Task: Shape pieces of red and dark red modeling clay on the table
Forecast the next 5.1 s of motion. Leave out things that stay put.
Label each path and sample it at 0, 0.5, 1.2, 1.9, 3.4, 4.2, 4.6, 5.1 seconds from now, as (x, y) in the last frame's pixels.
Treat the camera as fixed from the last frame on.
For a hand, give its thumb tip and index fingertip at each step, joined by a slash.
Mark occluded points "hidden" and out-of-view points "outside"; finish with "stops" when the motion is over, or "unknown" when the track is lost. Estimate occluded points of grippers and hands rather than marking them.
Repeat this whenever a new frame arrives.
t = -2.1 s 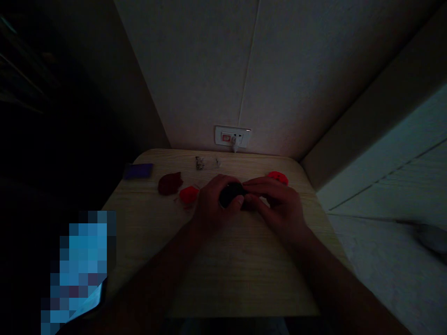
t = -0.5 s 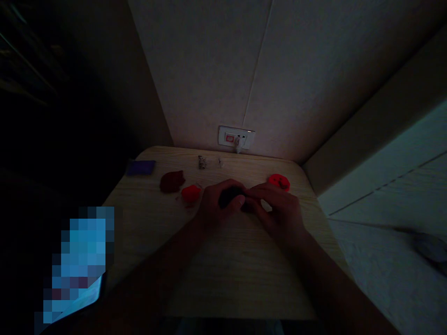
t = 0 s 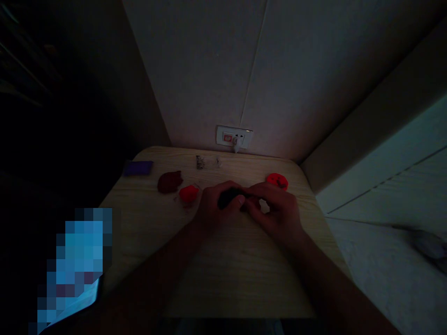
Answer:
black clay lump: (230, 196) (229, 196) (231, 198) (228, 199) (208, 154) (207, 158) stops
left hand: (244, 198)/(245, 194) (246, 195)/(244, 197) (244, 199)/(247, 195) (242, 200)/(243, 198) (218, 158)/(214, 149) (234, 150)/(233, 148) (237, 187)/(238, 187) (252, 194)/(251, 189)
right hand: (246, 202)/(242, 195) (245, 202)/(242, 198) (248, 199)/(247, 198) (262, 181)/(261, 175) (262, 178)/(253, 177) (251, 187)/(251, 185) (253, 190)/(254, 184) (248, 196)/(249, 192)

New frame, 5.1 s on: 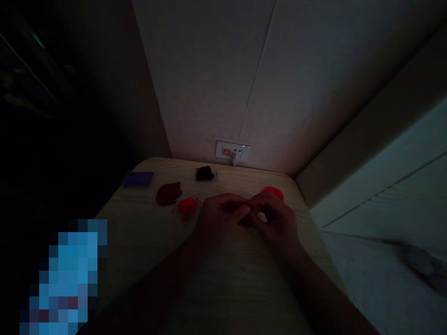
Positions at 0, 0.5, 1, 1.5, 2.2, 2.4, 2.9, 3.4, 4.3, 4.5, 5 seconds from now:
black clay lump: (205, 173) (205, 173) (205, 173) (204, 174) (201, 168) (201, 169) (202, 169) (201, 169) (195, 162) (202, 163) (207, 175)
small bit of black clay: hidden hidden hidden hidden hidden hidden hidden hidden (254, 170) (257, 179) (251, 188)
left hand: (250, 208)/(249, 203) (244, 196)/(240, 201) (194, 170)/(192, 165) (189, 169)/(191, 166) (206, 166)/(207, 167) (207, 167)/(207, 167) (206, 165)/(207, 167) (207, 165)/(207, 167) (197, 160)/(197, 164) (203, 161)/(199, 165) (209, 169)/(203, 175)
right hand: (246, 210)/(247, 206) (251, 205)/(249, 199) (235, 178)/(233, 178) (211, 168)/(211, 173) (211, 165)/(209, 166) (212, 167)/(212, 170) (213, 163)/(213, 168) (211, 164)/(212, 168) (255, 176)/(255, 171) (257, 180)/(256, 181) (253, 187)/(249, 193)

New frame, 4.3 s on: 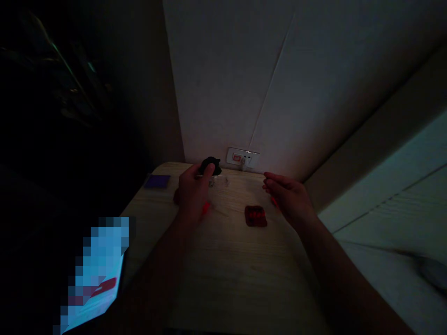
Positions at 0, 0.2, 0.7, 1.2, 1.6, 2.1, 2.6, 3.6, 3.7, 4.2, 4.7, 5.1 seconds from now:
black clay lump: (211, 167) (216, 168) (218, 179) stops
small bit of black clay: (265, 175) (267, 183) (262, 191) (265, 191) hidden hidden hidden hidden hidden (255, 197) stops
left hand: (213, 164)/(211, 168) (217, 165)/(213, 169) (220, 173)/(215, 179) (236, 172)/(249, 181) (236, 180)/(257, 186) (234, 180)/(251, 186) (261, 201)/(262, 203) (256, 195)/(250, 192) (256, 196)/(250, 192) (254, 194)/(254, 205) (255, 197)/(254, 200) (258, 198)/(254, 195)
right hand: (266, 180)/(265, 176) (268, 184)/(266, 185) (264, 190)/(260, 196) (263, 196)/(263, 193) (255, 202)/(251, 197) (252, 204)/(245, 201) (256, 204)/(258, 203) (255, 205)/(258, 196) (256, 205)/(258, 196) (255, 206)/(250, 199) (259, 204)/(255, 195) (260, 202)/(257, 199)

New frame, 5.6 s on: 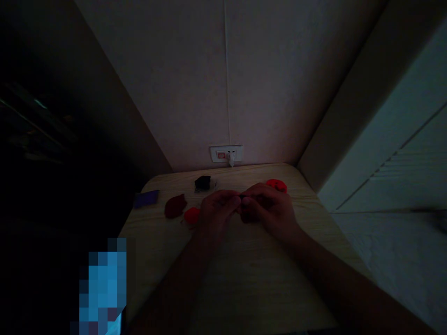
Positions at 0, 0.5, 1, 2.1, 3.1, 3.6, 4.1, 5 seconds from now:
small bit of black clay: (242, 196) (243, 197) (242, 195) (243, 195) (243, 194) (247, 190) (249, 189) (247, 196)
left hand: (243, 199)/(237, 195) (243, 198)/(239, 197) (242, 199)/(240, 193) (240, 197)/(241, 193) (241, 196)/(240, 194) (244, 205)/(247, 191) (242, 208)/(248, 192) (229, 195)/(236, 195)
right hand: (244, 200)/(243, 200) (245, 199)/(243, 205) (244, 198)/(243, 203) (246, 198)/(244, 194) (245, 200)/(240, 194) (248, 192)/(248, 190) (250, 192)/(251, 190) (250, 194)/(246, 193)

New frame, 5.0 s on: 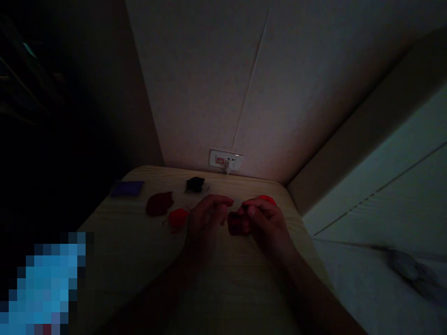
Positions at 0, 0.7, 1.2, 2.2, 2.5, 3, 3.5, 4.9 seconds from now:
small bit of black clay: (245, 208) (252, 211) (254, 208) (254, 205) (251, 207) (254, 206) (253, 209) (248, 212)
left hand: (226, 204)/(232, 205) (228, 208)/(232, 208) (229, 209)/(233, 208) (230, 210)/(234, 208) stops
right hand: (249, 208)/(244, 205) (255, 212)/(253, 205) (257, 205)/(251, 205) (255, 201)/(250, 209) (255, 208)/(250, 202) (258, 204)/(251, 206) (256, 212)/(254, 203) (251, 212)/(250, 207)

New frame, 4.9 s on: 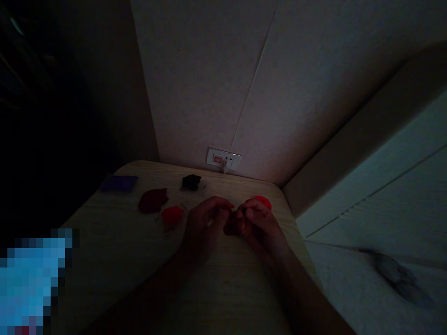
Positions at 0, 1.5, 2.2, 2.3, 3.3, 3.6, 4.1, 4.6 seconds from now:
left hand: (228, 211)/(233, 209) (229, 211)/(232, 209) (229, 211)/(232, 210) (227, 212)/(232, 210) (241, 213)/(233, 219) (239, 214)/(234, 218) (238, 212)/(234, 218) (221, 200)/(230, 211)
right hand: (248, 212)/(246, 207) (257, 205)/(248, 214) (253, 209)/(244, 211) (250, 214)/(246, 208) (243, 216)/(241, 213) (245, 214)/(241, 213) stops

